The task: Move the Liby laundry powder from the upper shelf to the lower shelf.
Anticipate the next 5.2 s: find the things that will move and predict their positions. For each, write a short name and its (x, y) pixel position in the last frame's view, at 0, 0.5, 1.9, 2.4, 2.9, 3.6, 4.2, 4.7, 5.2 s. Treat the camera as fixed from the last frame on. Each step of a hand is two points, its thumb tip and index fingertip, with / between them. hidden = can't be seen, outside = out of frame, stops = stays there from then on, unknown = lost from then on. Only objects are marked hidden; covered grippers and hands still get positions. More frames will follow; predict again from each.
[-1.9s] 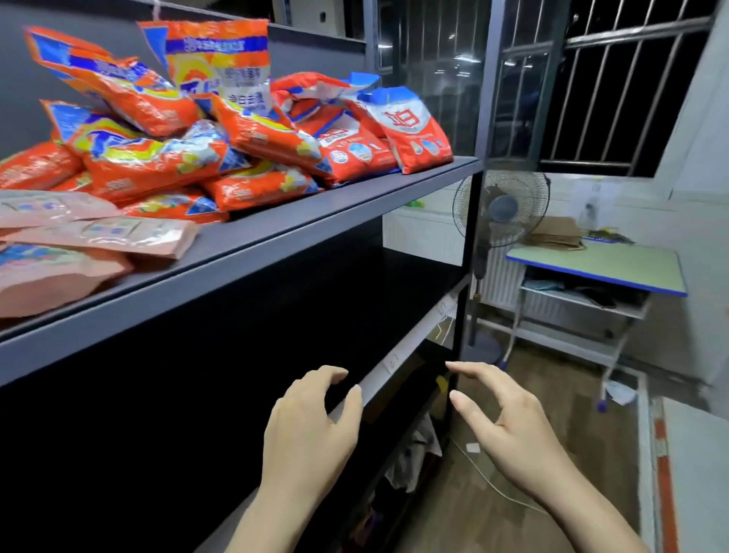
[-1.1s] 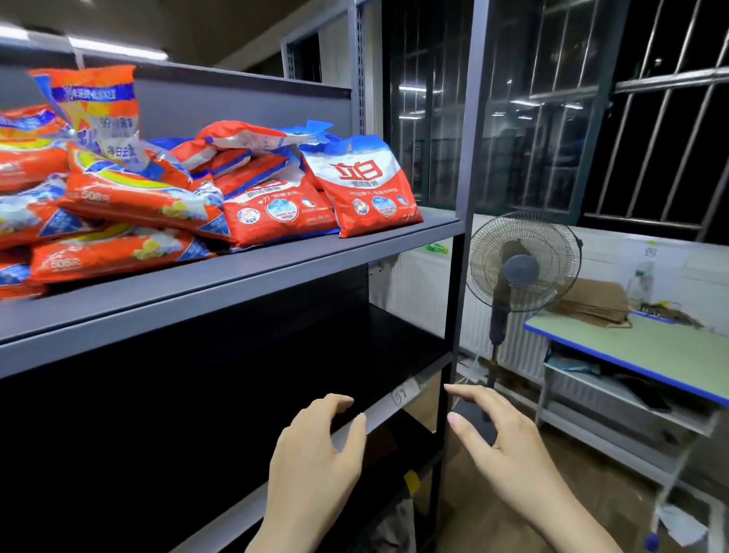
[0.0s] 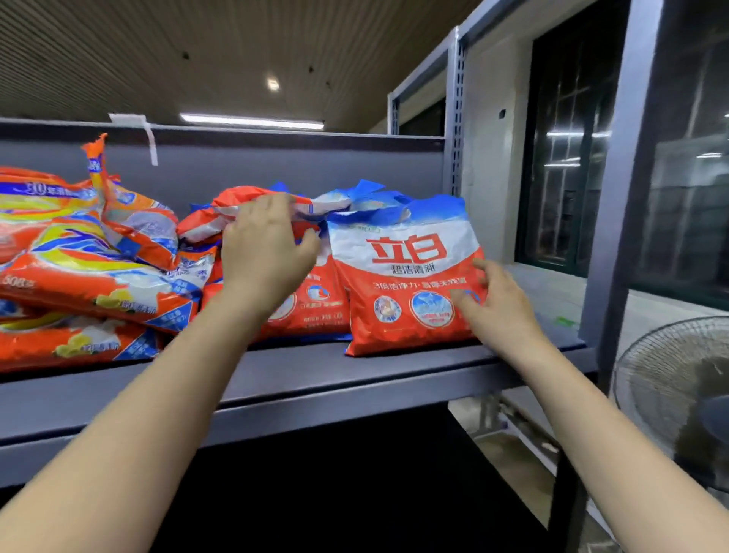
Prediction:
red, white and blue Liby powder bag: (410, 274) (410, 276) (442, 282) (463, 257) (535, 359) (462, 472) (422, 408) (402, 394) (401, 392)
red, white and blue Liby powder bag: (290, 204) (286, 209) (345, 272) (311, 269) (315, 384) (293, 516) (305, 415) (299, 406) (309, 404)
left hand: (307, 228)/(291, 208) (291, 208)/(278, 204) (329, 260)/(312, 257) (231, 229)/(233, 245) (213, 389)/(233, 403) outside (272, 430)/(278, 428) (265, 419)/(270, 421) (289, 410)/(259, 426)
right hand: (452, 294)/(469, 265) (431, 275)/(460, 269) (441, 274)/(446, 278) (487, 254)/(480, 279) (569, 350)/(588, 414) (497, 459)/(492, 462) (451, 399)/(444, 404) (420, 391)/(417, 390) (416, 397)/(425, 389)

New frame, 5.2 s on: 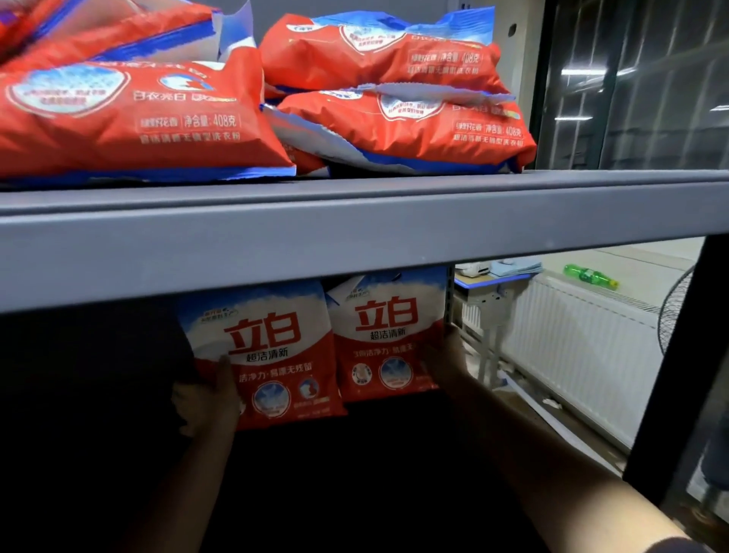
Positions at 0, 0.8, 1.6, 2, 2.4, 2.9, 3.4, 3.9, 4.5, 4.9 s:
red, white and blue Liby powder bag: (387, 331) (388, 347) (441, 332) stops
red, white and blue Liby powder bag: (265, 351) (269, 365) (225, 364) stops
red, white and blue Liby powder bag: (383, 55) (383, 55) (383, 55) (383, 55) (388, 59) (429, 27) outside outside outside outside
red, white and blue Liby powder bag: (137, 120) (137, 120) (137, 120) (137, 120) (147, 110) (164, 123) (160, 94) (131, 97) hidden hidden
left hand: (228, 357)/(188, 380) (329, 418)/(328, 387) unknown
right hand: (407, 337)/(420, 327) (409, 405)/(411, 362) (601, 361)/(568, 351) outside (443, 10)/(467, 56) outside/(467, 11) outside outside outside outside

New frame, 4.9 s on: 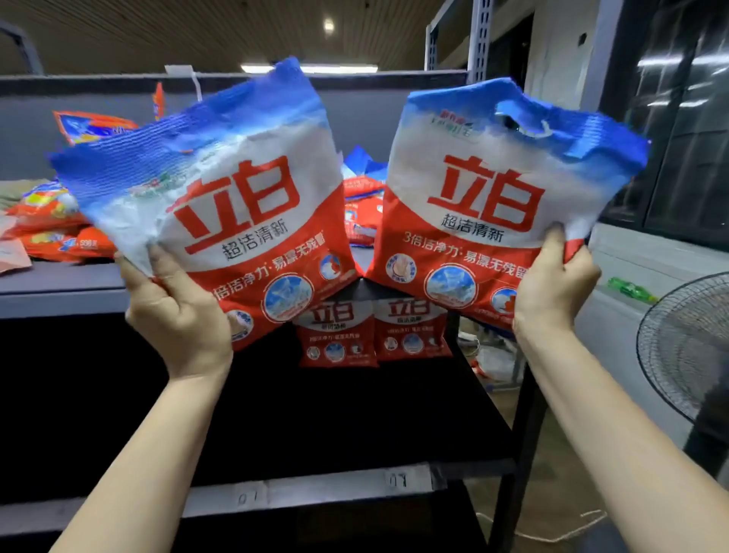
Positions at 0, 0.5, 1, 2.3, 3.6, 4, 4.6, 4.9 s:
red, white and blue Liby powder bag: (490, 211) (453, 354) (441, 365) (409, 332) (408, 339) stops
red, white and blue Liby powder bag: (233, 217) (315, 379) (327, 376) (328, 338) stops
red, white and blue Liby powder bag: (238, 159) (238, 159) (238, 159) (238, 159) (238, 159) (238, 159) (268, 161) (272, 166)
left hand: (149, 244)/(133, 232) (269, 378)/(266, 391) (290, 368)/(283, 370) (359, 384)/(363, 365) (376, 343)/(373, 350) (318, 218)/(314, 238) (260, 152)/(261, 137) (261, 151)/(262, 146)
right hand: (561, 220)/(541, 239) (508, 332)/(509, 363) (483, 352)/(477, 357) (413, 371)/(430, 349) (415, 352)/(418, 344) (398, 247)/(403, 266) (429, 202)/(463, 198) (444, 202)/(455, 204)

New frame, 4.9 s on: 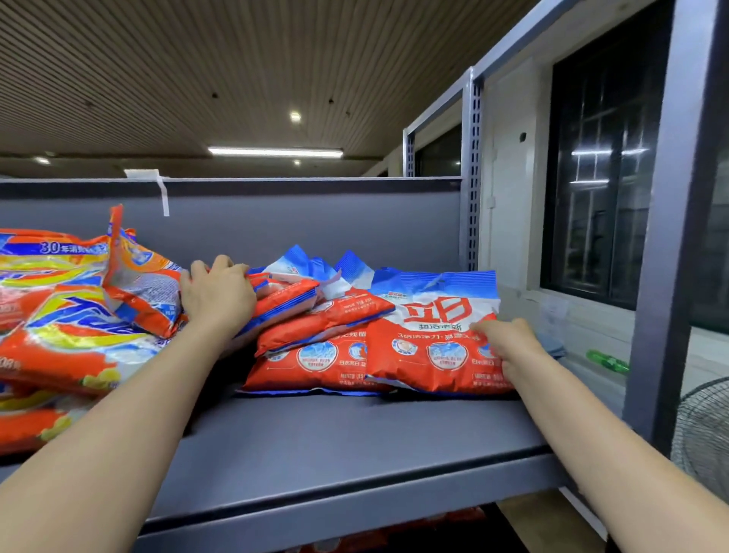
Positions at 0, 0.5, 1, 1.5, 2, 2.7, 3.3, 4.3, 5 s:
red, white and blue Liby powder bag: (435, 331) (455, 326) (466, 326) (469, 325) (478, 322) (477, 324) (549, 342) outside (440, 491)
red, white and blue Liby powder bag: (253, 283) (264, 279) (258, 277) (279, 201) (321, 335) (333, 347) (293, 349) outside (318, 515)
left hand: (243, 274)/(244, 264) (264, 234)/(256, 235) (258, 274)/(241, 271) (256, 206)/(252, 211) (404, 342)/(388, 339) (284, 345)/(280, 353) (170, 402)/(187, 406) outside (265, 512)/(268, 522)
right hand: (469, 329)/(483, 332) (506, 306)/(504, 326) (520, 326)/(518, 337) (519, 324)/(519, 334) (523, 326)/(521, 332) (520, 324)/(516, 329) (634, 354)/(606, 360) outside (476, 470)/(463, 477)

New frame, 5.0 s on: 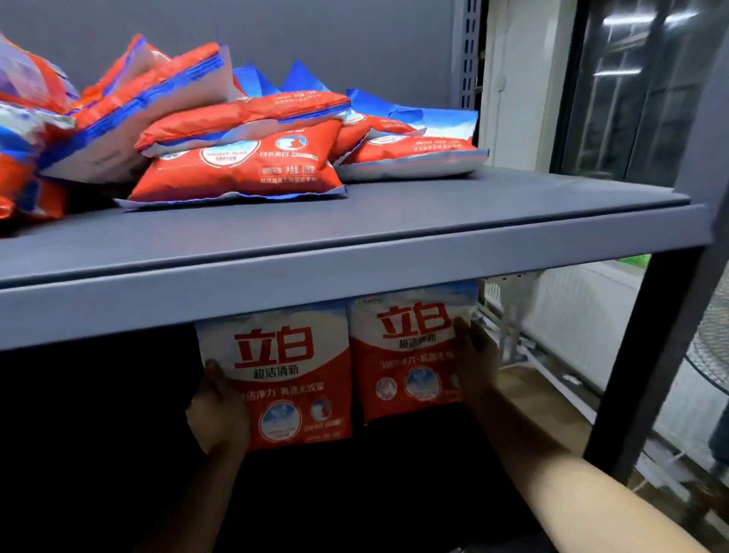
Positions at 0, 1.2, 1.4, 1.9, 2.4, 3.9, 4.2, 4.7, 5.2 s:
red, white and blue Liby powder bag: (416, 345) (408, 355) (413, 353) (414, 364) stops
red, white and blue Liby powder bag: (279, 374) (281, 377) (284, 377) (266, 397) stops
red, white and blue Liby powder bag: (123, 71) (123, 71) (123, 71) (123, 71) (123, 71) (159, 65) outside outside (210, 73)
red, white and blue Liby powder bag: (243, 121) (243, 121) (243, 121) (243, 121) (243, 121) (244, 76) (276, 69) (354, 54) (386, 62)
left hand: (205, 365)/(218, 380) (345, 415)/(335, 398) (349, 415)/(343, 405) (396, 386)/(382, 392) (120, 65)/(118, 70) (143, 67)/(152, 81) outside (221, 146)/(227, 109) (130, 44)/(88, 33)
right hand: (457, 322)/(443, 330) (404, 414)/(412, 370) (419, 419)/(418, 378) (468, 405)/(456, 366) (335, 59)/(357, 120) (321, 71)/(296, 70) (345, 122)/(315, 103) (408, 41)/(428, 97) (387, 104)/(397, 66)

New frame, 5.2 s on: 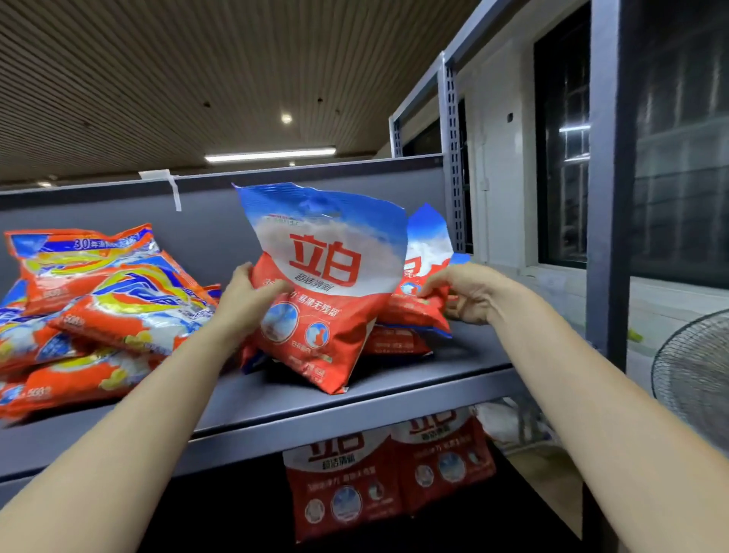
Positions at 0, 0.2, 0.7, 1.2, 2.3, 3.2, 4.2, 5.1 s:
red, white and blue Liby powder bag: (322, 283) (314, 298) (324, 310) (335, 395) (349, 517) (338, 481) (345, 480) (402, 525)
red, white and blue Liby powder bag: (419, 279) (419, 282) (444, 237) (507, 293) (478, 472) (451, 456) (448, 455) (522, 492)
left hand: (288, 278)/(257, 264) (293, 264)/(278, 274) (238, 265)/(251, 296) (215, 352)/(240, 380) (266, 481)/(269, 497) (371, 505)/(313, 479) (389, 510)/(384, 503) (347, 360)/(341, 365)
right hand: (422, 302)/(426, 285) (412, 286)/(414, 284) (447, 236)/(448, 242) (552, 280)/(560, 317) (506, 443)/(504, 446) (476, 451)/(500, 423) (472, 500)/(477, 466) (453, 368)/(460, 389)

